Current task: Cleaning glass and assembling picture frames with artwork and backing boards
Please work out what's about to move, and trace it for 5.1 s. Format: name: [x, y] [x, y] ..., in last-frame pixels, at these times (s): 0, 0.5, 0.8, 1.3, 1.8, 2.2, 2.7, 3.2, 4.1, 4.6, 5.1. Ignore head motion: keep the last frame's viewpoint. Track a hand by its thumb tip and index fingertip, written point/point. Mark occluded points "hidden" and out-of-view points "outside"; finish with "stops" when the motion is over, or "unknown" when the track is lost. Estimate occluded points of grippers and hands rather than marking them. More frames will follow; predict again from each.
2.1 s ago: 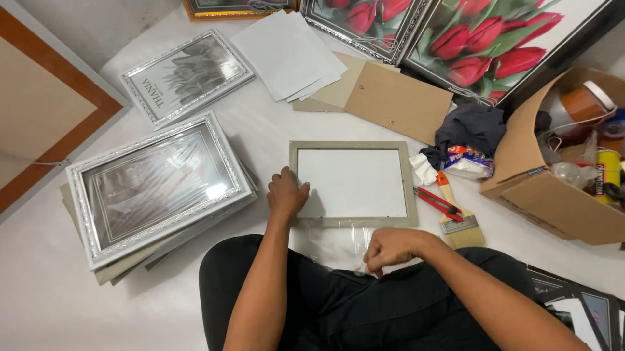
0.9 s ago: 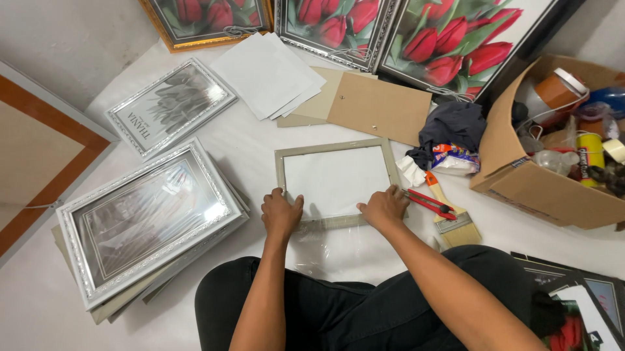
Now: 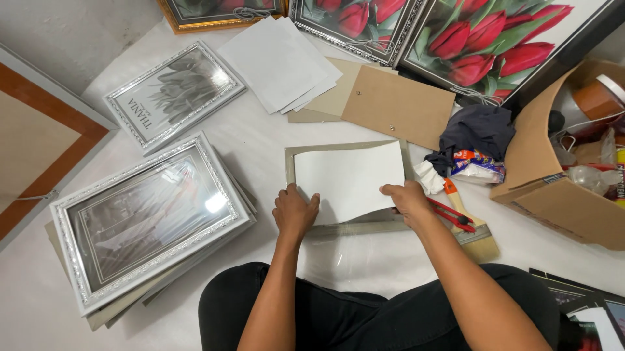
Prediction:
grey-beige picture frame with glass: [352, 187] [350, 197] [350, 197] [350, 197] [350, 197] [358, 197] [364, 194] stops
white paper sheet: [350, 181] [363, 163] [354, 160] [308, 95] [326, 78] stops
paintbrush with orange-tipped handle: [469, 226] [469, 226] [469, 226] [469, 226] [469, 226] [469, 226] [481, 242] [487, 221] [480, 168] [413, 174] [404, 176]
left hand: [316, 196]/[294, 189] [314, 178]/[297, 184] [295, 176]/[296, 178] [259, 163]/[266, 170] [272, 161]/[274, 168] [293, 179]/[289, 180] [303, 182]/[291, 182] [305, 184]/[291, 181] [368, 253]/[357, 242] [372, 243]/[365, 242] [352, 209]/[345, 207]
right hand: [381, 188]/[402, 187] [405, 164]/[407, 159] [411, 167]/[416, 166] [352, 124]/[355, 127] [382, 118]/[390, 116] [503, 164]/[500, 161] [462, 198]/[481, 193] [481, 207]/[487, 201] [481, 153]/[494, 161] [410, 171]/[408, 165] [408, 182]/[400, 177]

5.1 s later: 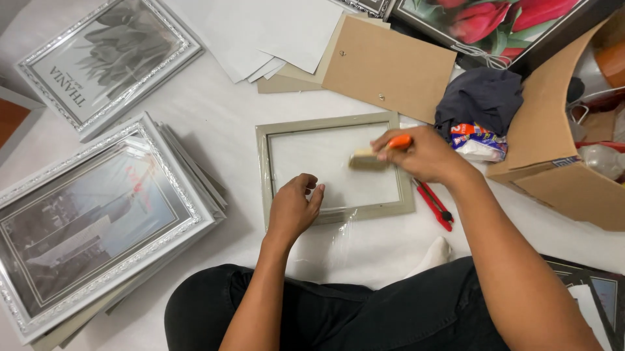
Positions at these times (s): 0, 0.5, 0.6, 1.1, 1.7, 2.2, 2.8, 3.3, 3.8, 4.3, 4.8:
grey-beige picture frame with glass: [334, 170] [333, 173] [336, 173] [334, 179] [318, 175] [325, 172] [328, 173] [326, 169] [325, 173] [318, 175] [318, 175]
paintbrush with orange-tipped handle: [376, 153] [383, 137] [368, 161] [375, 160] [283, 194] [317, 193] [346, 170] [307, 172] [277, 170] [260, 188] [232, 236]
left hand: [319, 188]/[313, 184] [318, 187]/[309, 177] [316, 186]/[308, 175] [295, 173]/[279, 162] [261, 155]/[254, 151] [265, 158]/[259, 154] [276, 159]/[263, 158] [270, 156]/[264, 155] [258, 149]/[250, 159] [253, 151]/[243, 158] [257, 151]/[244, 155]
right hand: [382, 158]/[373, 152] [377, 146]/[373, 138] [366, 166]/[361, 157] [374, 151]/[369, 135] [340, 169]/[331, 148] [401, 160]/[400, 156] [395, 140]/[390, 127] [405, 129]/[404, 124] [331, 149]/[329, 137] [346, 139]/[346, 129] [297, 190]/[292, 180]

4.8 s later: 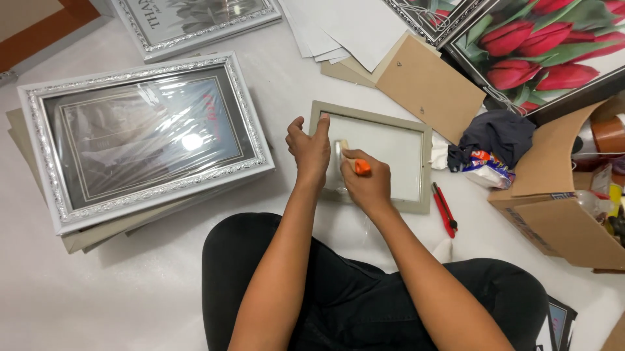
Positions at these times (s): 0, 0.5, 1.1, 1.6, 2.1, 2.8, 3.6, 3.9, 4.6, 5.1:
grey-beige picture frame with glass: [370, 157] [367, 158] [368, 152] [365, 148] [365, 150] [381, 160] [381, 149] [378, 152] stops
paintbrush with orange-tipped handle: [349, 164] [437, 171] [353, 163] [349, 105] [431, 149] [375, 165] [332, 141] [401, 150] [386, 126] [341, 145]
left hand: [328, 118]/[303, 122] [329, 116]/[305, 120] [322, 112]/[298, 117] [322, 108]/[301, 116] [329, 119]/[312, 124] [381, 194]/[368, 157] [345, 150]/[331, 123] [414, 164]/[410, 155] [398, 136]/[385, 111] [345, 155]/[335, 133]
right hand: [344, 166]/[342, 156] [438, 169]/[439, 163] [359, 159]/[353, 152] [351, 98]/[349, 96] [431, 146]/[431, 146] [379, 192]/[383, 155] [431, 147]/[428, 142] [431, 144]/[426, 142] [430, 144]/[417, 141] [426, 142]/[415, 137]

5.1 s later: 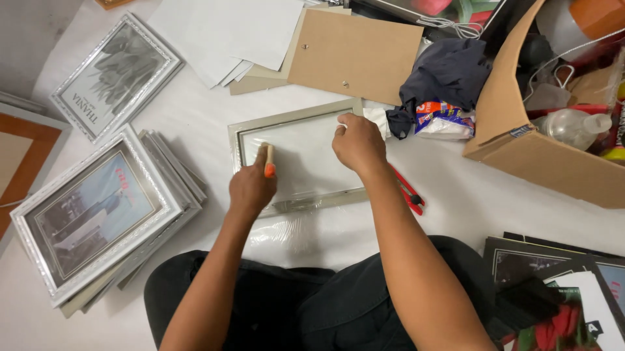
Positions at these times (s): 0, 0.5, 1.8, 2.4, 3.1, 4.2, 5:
grey-beige picture frame with glass: [302, 157] [311, 155] [303, 161] [312, 164] [324, 164] stops
paintbrush with orange-tipped handle: [268, 161] [302, 169] [321, 155] [348, 128] [344, 122] [287, 147] [279, 136]
left hand: [271, 171]/[263, 150] [312, 181]/[301, 160] [328, 172]/[313, 156] [252, 157]/[238, 155] [252, 143]/[244, 141] [251, 147]/[248, 143] [253, 147]/[250, 144]
right hand: [344, 129]/[342, 123] [354, 145]/[346, 139] [348, 153]/[332, 135] [342, 136]/[344, 127] [337, 125]/[339, 115] [306, 133]/[305, 132] [307, 127]/[309, 128]

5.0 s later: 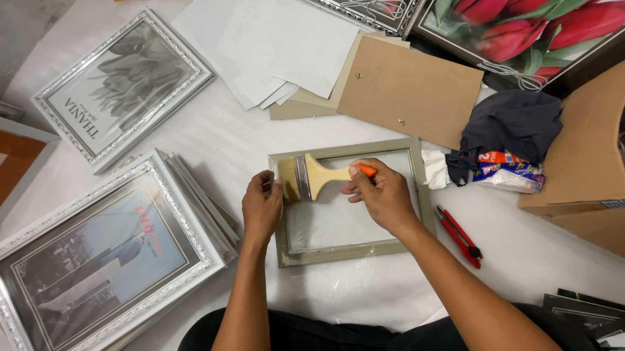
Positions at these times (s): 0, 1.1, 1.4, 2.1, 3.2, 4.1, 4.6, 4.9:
paintbrush with orange-tipped handle: [317, 176] [326, 212] [387, 173] [409, 159] hidden [490, 228] stops
crumpled white tissue: [435, 169] [435, 169] [435, 169] [435, 169] [435, 169] [387, 167] [389, 163] [370, 166]
left hand: [278, 182]/[269, 176] [277, 181]/[267, 175] [279, 181]/[267, 175] [280, 181]/[269, 175] [290, 186]/[269, 178] [292, 185]/[270, 176] [293, 185]/[270, 175] [285, 185]/[267, 172]
right hand: [352, 170]/[350, 169] [329, 213]/[326, 215] [382, 173]/[391, 183] [411, 170]/[405, 163] [455, 194]/[453, 183] [379, 188]/[392, 167] [368, 182]/[390, 160] [352, 191]/[371, 166]

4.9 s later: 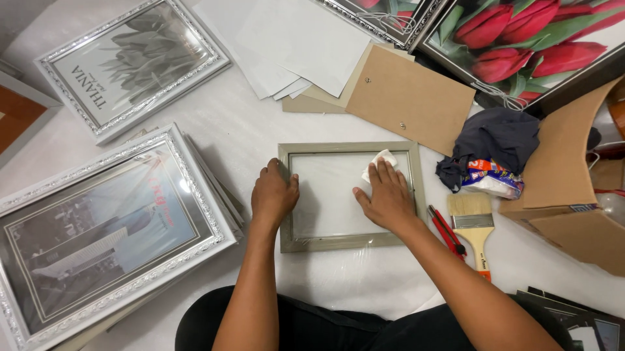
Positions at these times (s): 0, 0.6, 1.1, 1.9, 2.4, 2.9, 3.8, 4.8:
crumpled white tissue: [379, 164] [334, 166] [329, 189] [322, 224] [400, 210] [312, 223] [303, 159] [296, 163]
left hand: [293, 177]/[273, 164] [287, 161]/[271, 161] [288, 158]/[276, 161] [297, 163]/[280, 161] [294, 166]/[279, 161] [293, 167]/[277, 164] [285, 167]/[276, 164] [288, 162]/[278, 160]
right hand: [355, 189]/[372, 168] [319, 201]/[331, 169] [312, 212]/[329, 187] [301, 239]/[320, 217] [379, 221]/[393, 220] [308, 244]/[319, 222] [308, 197]/[302, 167] [310, 166]/[309, 168]

